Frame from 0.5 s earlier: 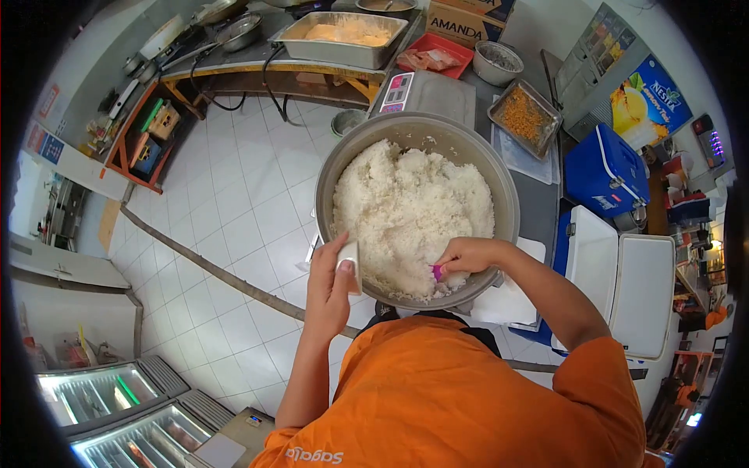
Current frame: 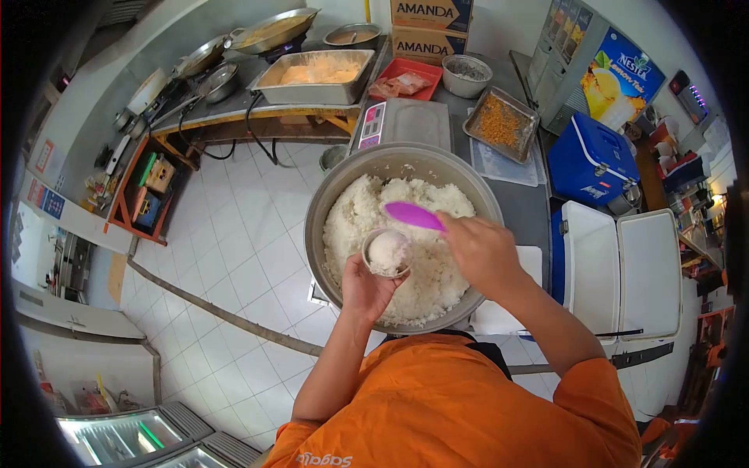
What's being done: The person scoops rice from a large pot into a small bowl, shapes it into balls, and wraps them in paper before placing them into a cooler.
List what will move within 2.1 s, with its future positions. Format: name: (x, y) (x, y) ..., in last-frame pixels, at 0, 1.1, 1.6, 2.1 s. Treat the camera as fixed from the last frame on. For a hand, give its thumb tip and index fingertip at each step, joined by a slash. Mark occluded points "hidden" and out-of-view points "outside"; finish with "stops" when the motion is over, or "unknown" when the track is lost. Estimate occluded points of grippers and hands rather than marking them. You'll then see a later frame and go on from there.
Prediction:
small white bowl: (386, 254) (307, 269) (296, 282) (302, 288)
purple rice paddle: (419, 218) (380, 302) (406, 288) (393, 303)
left hand: (367, 249)/(388, 234) (283, 273)/(301, 255) (273, 287)/(289, 266) (277, 293)/(292, 273)
right hand: (447, 241)/(442, 220) (406, 308)/(394, 302) (427, 289)/(423, 288) (416, 305)/(405, 300)

